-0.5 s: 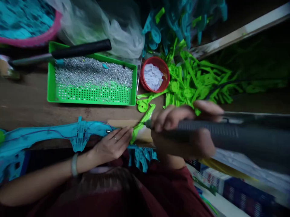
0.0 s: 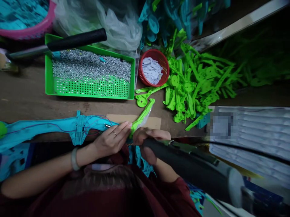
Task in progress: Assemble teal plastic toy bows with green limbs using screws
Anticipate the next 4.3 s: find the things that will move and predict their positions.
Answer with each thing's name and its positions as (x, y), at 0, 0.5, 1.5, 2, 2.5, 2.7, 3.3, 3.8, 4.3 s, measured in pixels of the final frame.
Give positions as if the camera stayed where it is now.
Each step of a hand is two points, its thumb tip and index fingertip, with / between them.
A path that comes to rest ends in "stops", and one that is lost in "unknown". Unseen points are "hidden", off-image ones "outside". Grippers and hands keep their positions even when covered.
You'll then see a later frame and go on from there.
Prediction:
teal bow half with green limbs: (79, 127) (83, 126) (81, 129) (76, 131) (77, 126) (80, 124) (81, 121) stops
left hand: (125, 138)/(132, 130) (128, 139)/(133, 131) (83, 129)/(90, 126) (94, 125)/(96, 124) (83, 131)/(89, 126) (83, 130)/(88, 127) (84, 134)/(89, 126) (88, 137)/(90, 129) (85, 138)/(91, 131)

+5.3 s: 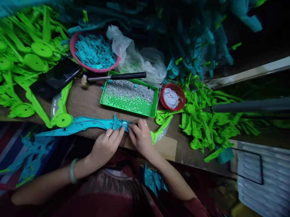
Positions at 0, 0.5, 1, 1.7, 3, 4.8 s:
left hand: (117, 137)/(123, 128) (117, 139)/(121, 132) (115, 139)/(117, 134) (98, 132)/(105, 127) (116, 139)/(116, 141) unknown
right hand: (130, 128)/(127, 127) (128, 129)/(124, 125) (127, 132)/(119, 126) (124, 140)/(120, 126) (120, 139)/(117, 130) unknown

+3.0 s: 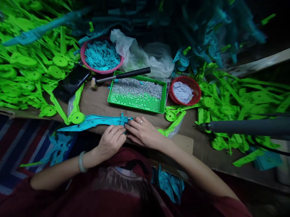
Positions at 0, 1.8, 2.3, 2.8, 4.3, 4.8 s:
teal bow half with green limbs: (121, 122) hidden (125, 133) (125, 133) (123, 123) (120, 127)

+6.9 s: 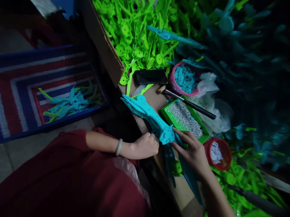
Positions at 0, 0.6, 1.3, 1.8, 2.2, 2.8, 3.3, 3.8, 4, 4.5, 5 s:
grey electric screwdriver: (265, 204) (265, 204) (265, 204) (265, 204) (265, 204) outside outside outside outside outside (265, 148)
teal bow half with green limbs: (156, 134) (162, 135) (161, 138) (162, 138) (159, 135) (171, 143) (175, 144) stops
teal bow cover shell: (166, 133) (164, 132) (162, 134) (163, 135) (160, 133) (171, 141) (176, 143) stops
left hand: (154, 144)/(152, 144) (154, 142)/(152, 143) (152, 150)/(156, 143) (153, 156)/(158, 150) (156, 136)/(166, 140) (167, 149)/(174, 148) (183, 120)/(174, 118) (210, 126)/(199, 127) (184, 125)/(179, 126) (211, 134)/(198, 136) (170, 152)/(176, 153)
right hand: (171, 140)/(171, 127) (171, 142)/(172, 130) (169, 143)/(172, 137) (175, 151)/(184, 140) (165, 174)/(171, 167) (287, 163)/outside (271, 146)/(283, 145) (263, 149)/(277, 148) (243, 138)/(256, 137) (269, 152)/(281, 152) (223, 130)/(231, 129)

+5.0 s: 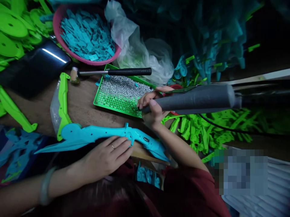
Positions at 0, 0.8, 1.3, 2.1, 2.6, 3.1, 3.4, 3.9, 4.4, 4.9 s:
grey electric screwdriver: (193, 101) (195, 138) (184, 121) (169, 98) (210, 194) (194, 140) (182, 99) (154, 97) (150, 166) (173, 185)
teal bow half with green limbs: (127, 137) (127, 136) (126, 137) (128, 137) (127, 137) (127, 137) (127, 139) (129, 139) (114, 139) (116, 139)
teal bow cover shell: (127, 134) (127, 134) (126, 135) (128, 135) (127, 135) (127, 134) (127, 136) (129, 136) (113, 136) (116, 136)
left hand: (124, 155)/(132, 148) (122, 152)/(129, 148) (121, 154)/(124, 153) (124, 152)/(130, 145) (122, 149)/(129, 143) (122, 152)/(129, 145) (124, 152)/(129, 144) (123, 153)/(128, 146) (76, 154)/(78, 155) (67, 152)/(69, 156)
right hand: (151, 100)/(159, 92) (156, 130)/(166, 116) unknown

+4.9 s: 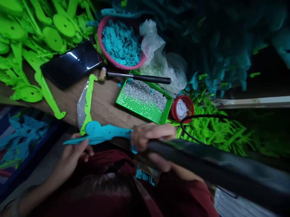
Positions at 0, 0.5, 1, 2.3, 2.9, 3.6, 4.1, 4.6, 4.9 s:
grey electric screwdriver: (217, 166) (283, 164) (222, 110) outside (279, 137) outside (260, 167) (229, 176) (278, 187)
teal bow half with green limbs: (127, 136) (139, 138) (139, 138) (135, 137) (139, 137) (131, 135) (131, 137) (128, 137) (127, 139)
teal bow cover shell: (127, 134) (139, 135) (139, 135) (136, 135) (140, 135) (132, 133) (131, 135) (128, 134) (128, 137)
hammer with black handle: (135, 77) (139, 73) (146, 67) (136, 65) stops
left hand: (88, 141)/(87, 146) (142, 93)/(138, 90) (155, 87)/(148, 87) (164, 143)/(163, 142) (168, 145)/(162, 143) (155, 149)/(157, 143) (155, 146)/(155, 141) (153, 144)/(152, 142) (152, 151)/(152, 149)
right hand: (159, 154)/(170, 133) (226, 140)/(243, 131) (181, 106)/(189, 95) (264, 138)/(259, 127) (242, 126)/(237, 119) (248, 139)/(253, 135) unknown

